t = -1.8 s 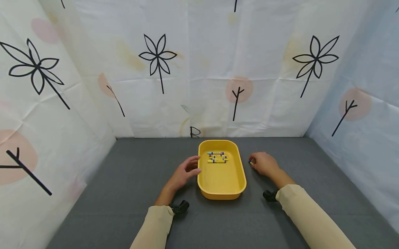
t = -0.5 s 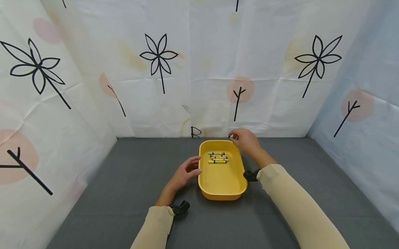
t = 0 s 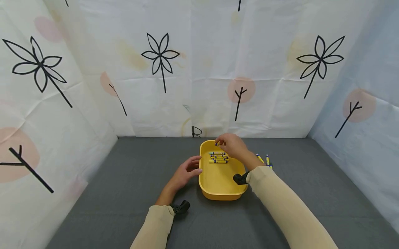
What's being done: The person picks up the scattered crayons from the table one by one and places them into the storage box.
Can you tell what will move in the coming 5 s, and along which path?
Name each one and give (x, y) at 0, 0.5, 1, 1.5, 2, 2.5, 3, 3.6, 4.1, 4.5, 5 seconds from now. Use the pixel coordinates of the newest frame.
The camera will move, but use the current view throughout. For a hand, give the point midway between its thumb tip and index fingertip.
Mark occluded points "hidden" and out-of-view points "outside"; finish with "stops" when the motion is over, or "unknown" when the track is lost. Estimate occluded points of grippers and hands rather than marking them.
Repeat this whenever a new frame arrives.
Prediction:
orange crayon in yellow wrapper: (220, 145) (215, 159) (216, 163) stops
pink crayon in yellow wrapper: hidden (263, 166) (263, 166) (263, 166) (263, 166) (263, 166) (263, 166) (260, 166) (257, 166) (258, 167) (254, 154)
right hand: (217, 146) (214, 159) (214, 163) (214, 162) (221, 152) (238, 150) (252, 156) (257, 163) (256, 167) (258, 168) (252, 154)

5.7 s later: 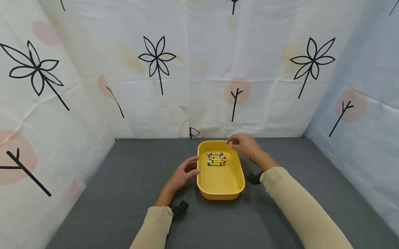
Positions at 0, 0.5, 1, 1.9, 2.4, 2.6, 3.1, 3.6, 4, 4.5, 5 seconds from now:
pink crayon in yellow wrapper: (231, 143) (216, 151) (213, 162) (213, 165) (217, 166) stops
white crayon in yellow wrapper: (255, 160) (255, 160) (255, 160) (255, 160) (255, 160) (255, 160) (255, 160) (255, 160) (253, 159) (251, 156) (245, 144)
right hand: (229, 145) (216, 153) (212, 163) (212, 165) (219, 151) (227, 147) (242, 152) (250, 159) (252, 161) (250, 157) (243, 145)

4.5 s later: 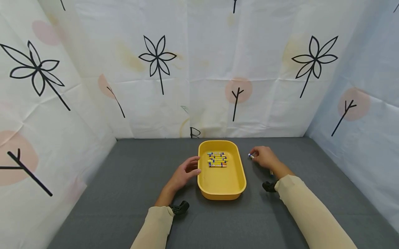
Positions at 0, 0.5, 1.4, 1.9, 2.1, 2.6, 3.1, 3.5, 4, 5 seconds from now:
white crayon in yellow wrapper: (252, 156) (246, 144) (225, 146) (217, 153) (214, 157) (213, 165) (214, 167) (214, 167) (218, 168) (218, 168)
right hand: (251, 157) (245, 145) (225, 148) (216, 155) (213, 158) (212, 166) (212, 168) (215, 167) (223, 152) (254, 148)

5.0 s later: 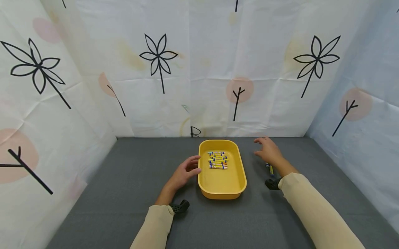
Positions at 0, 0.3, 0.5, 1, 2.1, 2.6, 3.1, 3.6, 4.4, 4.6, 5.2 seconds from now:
gray crayon in yellow wrapper: (266, 159) (266, 159) (266, 159) (265, 158) (251, 149) (239, 147) (227, 150) (216, 158) (216, 170) stops
right hand: (254, 148) (259, 153) (262, 156) (262, 157) (252, 149) (239, 147) (228, 151) (217, 161) (218, 170) (219, 169) (229, 155)

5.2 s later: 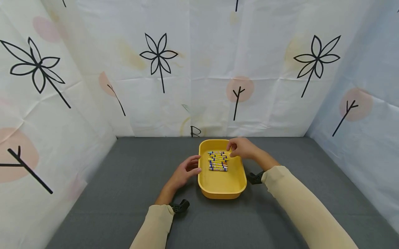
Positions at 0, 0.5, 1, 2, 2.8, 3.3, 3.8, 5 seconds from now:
dark green crayon in yellow wrapper: (272, 171) (272, 171) (272, 171) (276, 174) (271, 172) (261, 162) (249, 153) (219, 158)
right hand: (229, 155) (246, 156) (259, 165) (275, 174) (267, 171) (256, 159) (244, 150) (214, 157)

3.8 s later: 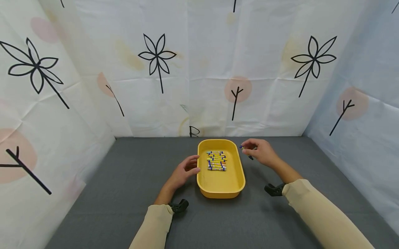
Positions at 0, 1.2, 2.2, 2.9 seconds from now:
dark green crayon in yellow wrapper: (247, 152) (218, 157) (218, 170) (217, 172)
right hand: (242, 150) (213, 157) (211, 171) (212, 169)

